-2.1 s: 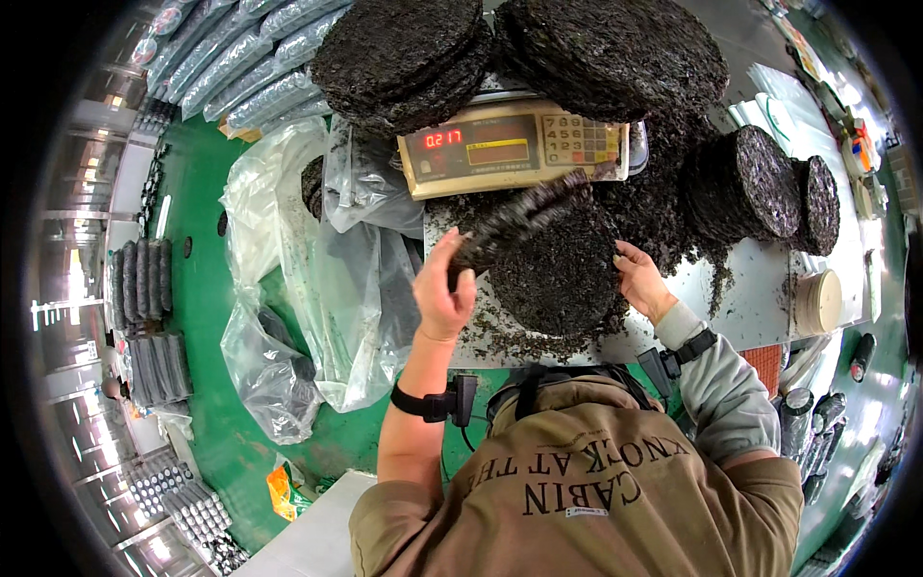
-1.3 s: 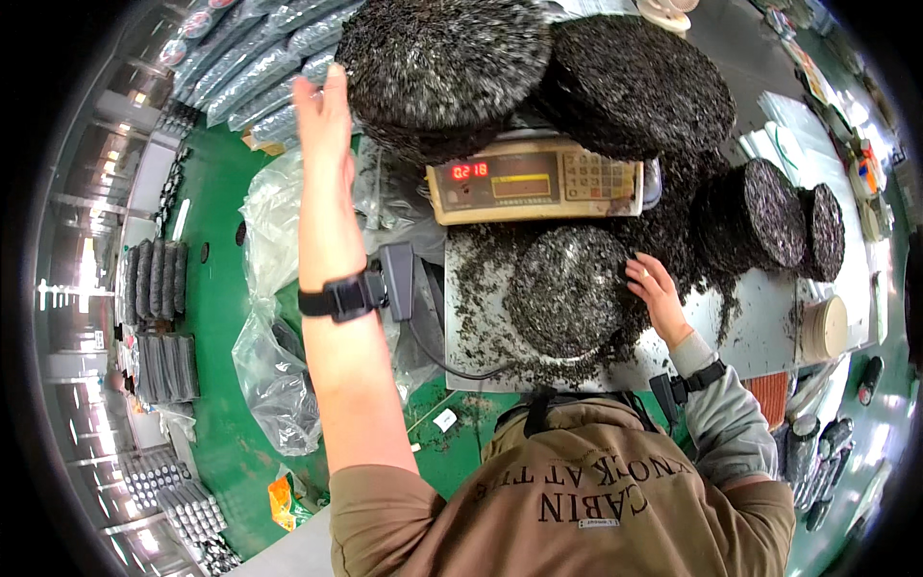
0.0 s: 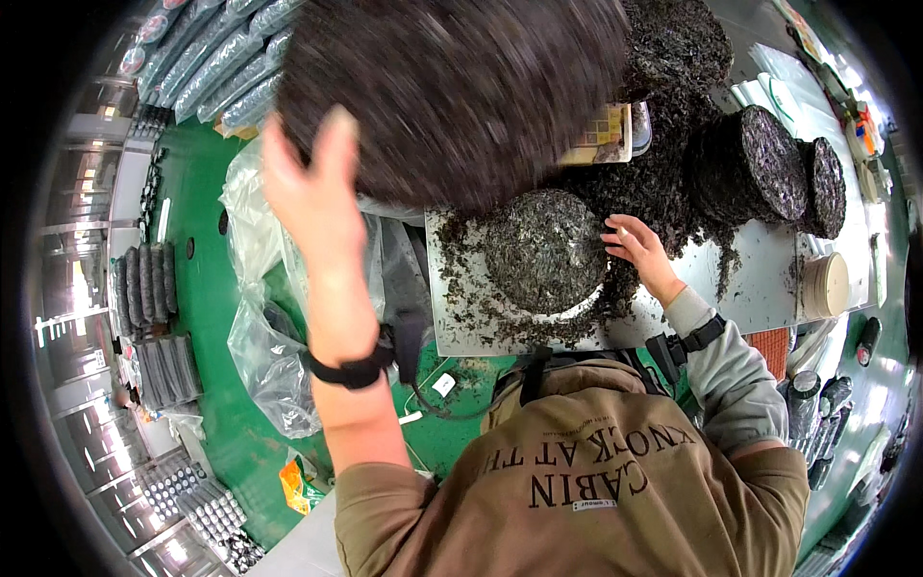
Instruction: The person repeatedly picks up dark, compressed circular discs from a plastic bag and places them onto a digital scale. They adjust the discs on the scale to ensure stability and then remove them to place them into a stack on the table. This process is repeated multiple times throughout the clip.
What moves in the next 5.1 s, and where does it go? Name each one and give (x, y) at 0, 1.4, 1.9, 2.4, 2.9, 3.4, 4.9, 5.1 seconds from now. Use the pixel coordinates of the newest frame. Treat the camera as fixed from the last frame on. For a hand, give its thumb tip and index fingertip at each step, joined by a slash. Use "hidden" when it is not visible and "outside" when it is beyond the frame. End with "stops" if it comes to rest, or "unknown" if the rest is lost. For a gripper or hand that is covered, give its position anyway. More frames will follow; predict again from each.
dark seaweed disc: (450, 89) (404, 17) (404, 17) outside (359, 13) stops
dark seaweed disc: (544, 251) (588, 205) (670, 223) outside outside stops
dark seaweed disc: hidden hidden (526, 277) (526, 277) (526, 277) (543, 241) (528, 255) (541, 247)
left hand: (353, 121)/(311, 108) (512, 216)/(515, 201) (555, 191)/(526, 133) (336, 43)/outside (515, 224)/(503, 168) (545, 291)/(547, 252) (433, 261)/(436, 242) (464, 252)/(450, 225)
right hand: (623, 227)/(613, 216) (681, 222)/(675, 181) (743, 228)/(724, 212) (750, 11)/(739, 1) (747, 125)/(728, 109) (615, 234)/(609, 232) (606, 229)/(589, 219) (624, 213)/(597, 211)

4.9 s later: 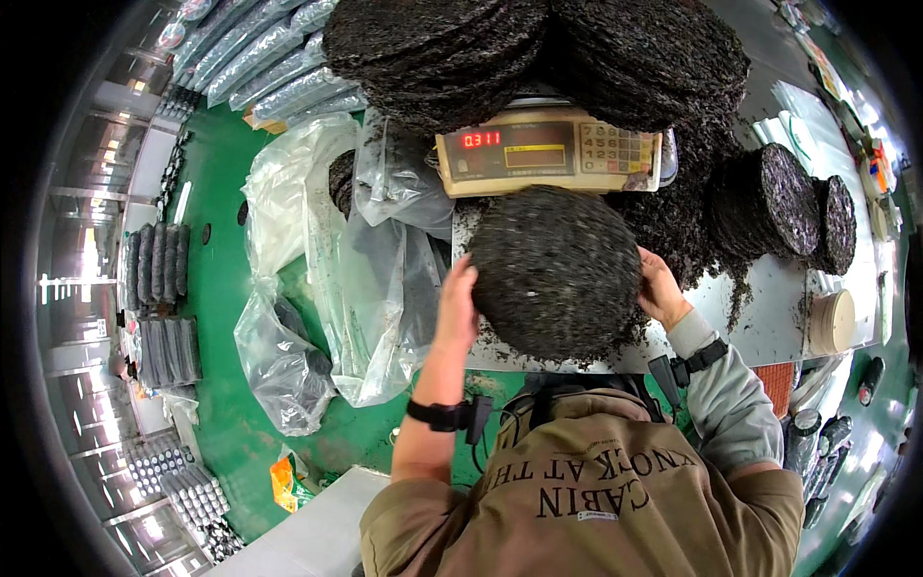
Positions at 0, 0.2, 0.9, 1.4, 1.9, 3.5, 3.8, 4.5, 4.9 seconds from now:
dark seaweed disc: (555, 273) (568, 266) (324, 15) (391, 2) (391, 2) hidden hidden hidden hidden
dark seaweed disc: hidden hidden (573, 267) (573, 267) (602, 259) hidden hidden hidden hidden
left hand: (465, 268)/(469, 250) (497, 262)/(486, 235) (294, 72)/(163, 68) (566, 277)/(561, 222) (591, 311)/(599, 264) (487, 271)/(477, 242) (536, 231)/(517, 212) (585, 326)/(588, 328) (466, 277)/(471, 258)
right hand: (631, 255)/(616, 244) (650, 240)/(625, 237) (647, 246)/(638, 239) (614, 275)/(619, 271) (622, 267)/(613, 252) (746, 241)/(746, 205) (589, 370)/(581, 365) (651, 338)/(654, 344) (629, 288)/(621, 276)

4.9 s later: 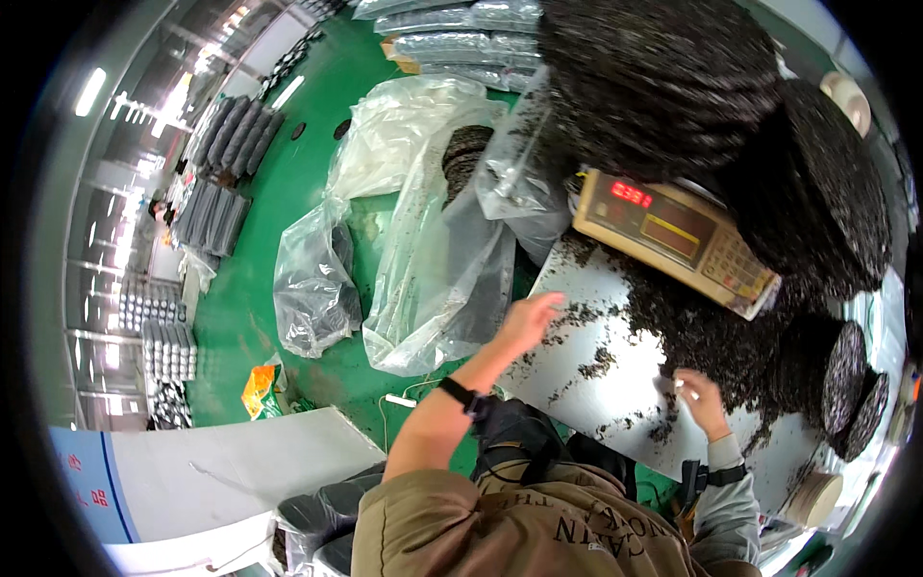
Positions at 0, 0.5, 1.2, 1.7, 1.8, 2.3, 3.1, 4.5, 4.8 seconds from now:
long stack of seaweed discs: (466, 159) (466, 159) (475, 164) (463, 184) (459, 192) (422, 215) (623, 345) stops
large clear plastic bag: (440, 260) (441, 234) (451, 202) (449, 255) stops
left hand: (546, 308)/(560, 293) (514, 298)/(524, 287) (483, 154)/(468, 130) (465, 171)/(452, 165) (458, 178)/(448, 172) (392, 229)/(389, 205) (589, 400)/(586, 346) (563, 398)/(543, 335) (568, 399)/(548, 335)
right hand: (680, 389)/(678, 374) (449, 266)/(446, 248) (486, 250)/(507, 251) (499, 210)/(511, 224) (495, 218)/(515, 235) (493, 272)/(501, 259) (658, 385)/(663, 367) (668, 368)/(666, 360) (669, 367)/(666, 360)

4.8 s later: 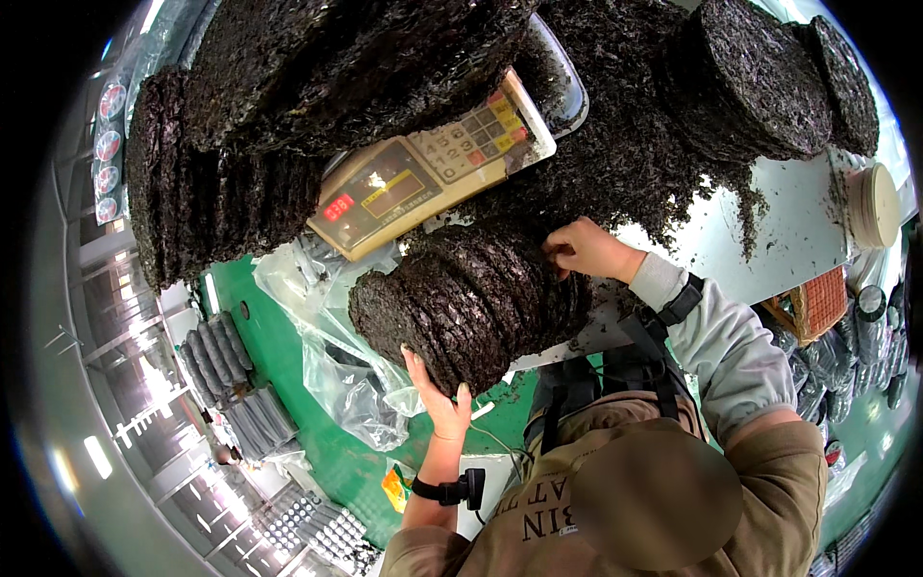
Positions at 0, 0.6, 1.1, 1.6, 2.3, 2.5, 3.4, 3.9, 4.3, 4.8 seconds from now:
long stack of seaweed discs: (469, 303) (490, 295) stops
dark seaweed disc: hidden (442, 316) (442, 316) (442, 316) (437, 314) (422, 281) hidden hidden hidden hidden
dark seaweed disc: hidden hidden hidden hidden hidden (416, 420) (397, 331) hidden outside outside
dark seaweed disc: hidden hidden hidden hidden hidden hidden hidden (478, 292) (462, 297) (394, 231)
left hand: (468, 384)/(410, 353) (524, 368)/(499, 327) (535, 356)/(508, 310) (534, 355)/(518, 317) (454, 371)/(443, 356) (423, 407)/(382, 412) (430, 401)/(416, 404) (531, 360)/(514, 311) (490, 365)/(478, 345) (376, 372)/(323, 314)
right hand: (555, 258)/(550, 252) (708, 166)/(700, 165) unknown

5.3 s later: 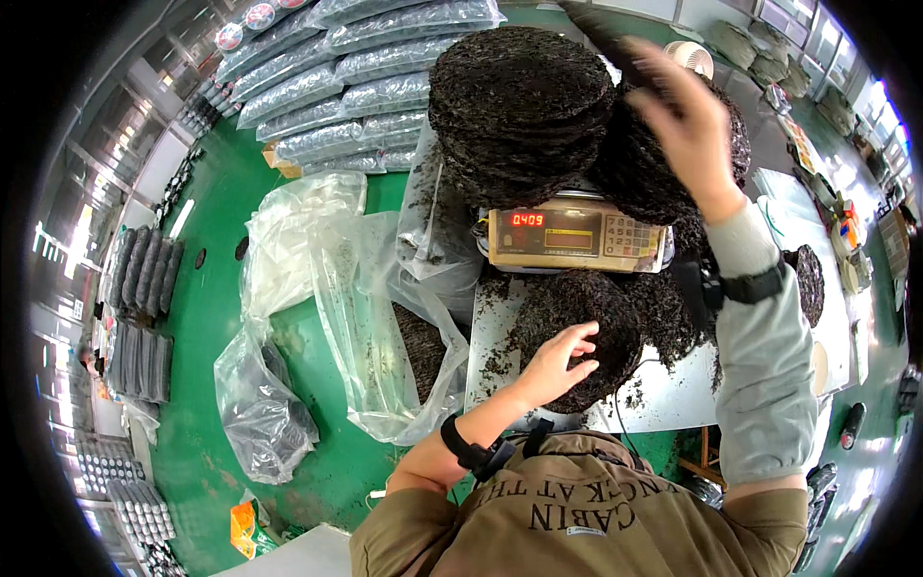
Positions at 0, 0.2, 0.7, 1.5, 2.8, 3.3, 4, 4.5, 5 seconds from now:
stack of seaweed discs: (519, 117) (519, 117) (519, 117) (491, 114) (676, 321) (713, 384) (737, 366) stops
stack of seaweed discs: (666, 159) (666, 159) (666, 159) (695, 133) (823, 343) (808, 382) (805, 358) stops
dark seaweed disc: (606, 40) (520, 84) hidden hidden hidden hidden hidden hidden hidden
left hand: (591, 364)/(593, 323) (583, 381)/(591, 345) (543, 396)/(567, 359) (423, 207)/(418, 213) (579, 377)/(586, 360) (651, 419)/(653, 412) (647, 386)/(644, 353) (589, 380)/(585, 340) (535, 331)/(532, 328)
right hand: (637, 106)/(649, 59) (624, 188)/(632, 128) (651, 416)/(652, 418) (707, 217)/(688, 213) (779, 414)/(769, 408) (769, 427)/(761, 426) (766, 427)/(759, 427) (663, 406)/(656, 375) (593, 395)/(579, 349)

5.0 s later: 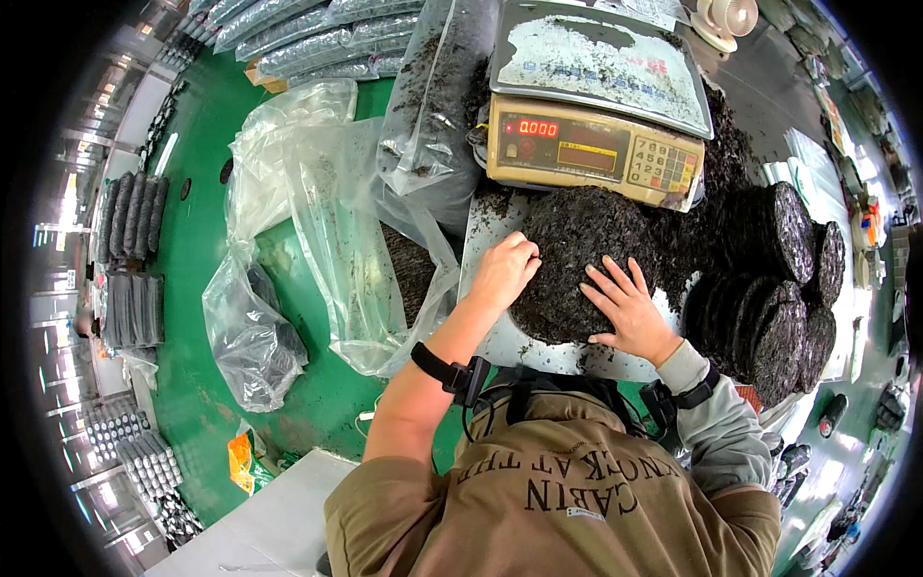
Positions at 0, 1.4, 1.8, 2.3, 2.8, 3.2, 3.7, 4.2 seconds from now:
dark seaweed disc: (580, 261) (577, 81) (577, 81) (577, 81) (577, 81) (577, 81) (577, 81) hidden
dark seaweed disc: hidden (591, 265) (591, 265) (591, 265) (591, 265) (591, 265) (598, 260) (595, 74)
left hand: (535, 260)/(532, 256) (600, 305)/(605, 287) (617, 259)/(614, 252) (609, 228)/(607, 225) outside (508, 16)/outside (519, 143)/(524, 110) (515, 294)/(530, 253)
right hand: (596, 342)/(585, 288) (647, 261)/(653, 246) (628, 293)/(638, 270) (633, 295)/(644, 270) (643, 297)/(653, 277) (601, 350)/(587, 301) (663, 299)/(659, 266) (708, 116)/(689, 108)

